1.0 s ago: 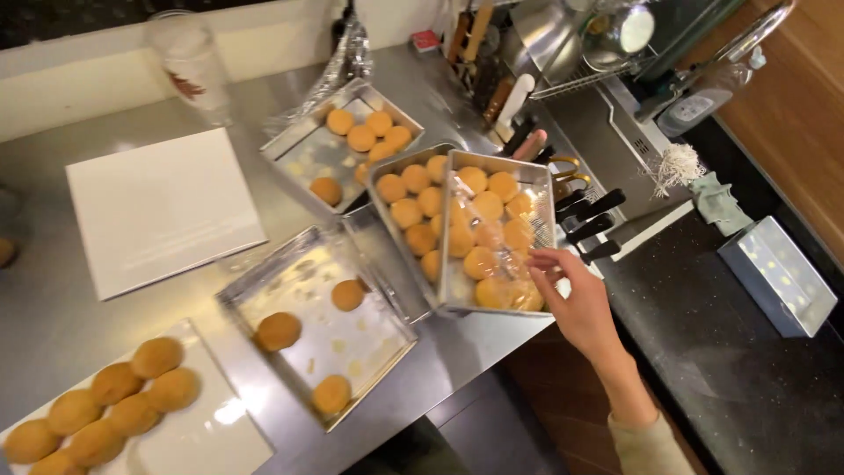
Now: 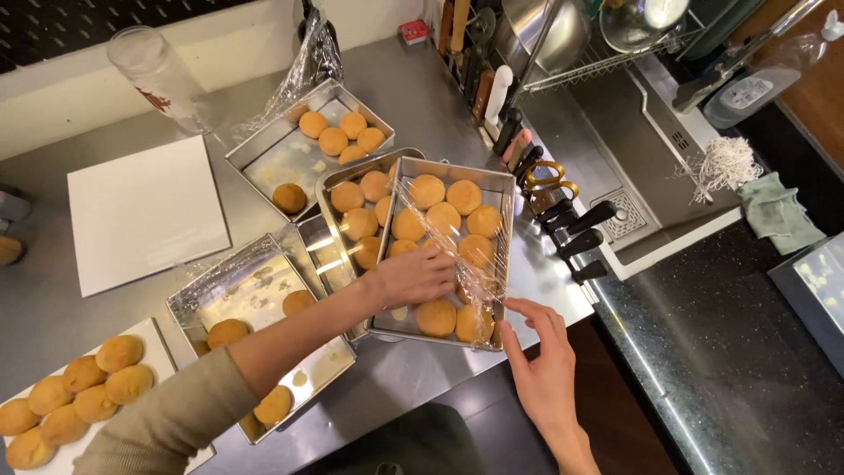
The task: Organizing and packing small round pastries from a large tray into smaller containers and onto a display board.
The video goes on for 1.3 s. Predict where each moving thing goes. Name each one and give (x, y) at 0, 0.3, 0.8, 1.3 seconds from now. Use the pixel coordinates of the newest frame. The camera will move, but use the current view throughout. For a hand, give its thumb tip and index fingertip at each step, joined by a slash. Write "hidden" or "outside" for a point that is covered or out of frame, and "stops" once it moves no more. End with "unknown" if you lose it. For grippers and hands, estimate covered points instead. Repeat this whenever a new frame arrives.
round golden pastry: (437, 276) (370, 282) outside outside
round golden pastry: (402, 251) (402, 251) (419, 251) (386, 273)
clear plastic wrap sheet: (459, 256) (454, 257) (482, 226) hidden
left hand: (424, 286)/(447, 286) (373, 304)/(370, 261) outside outside/(45, 464)
right hand: (505, 326)/(505, 305) (491, 318)/(490, 298) (427, 268)/(414, 231) (380, 299)/(396, 252)

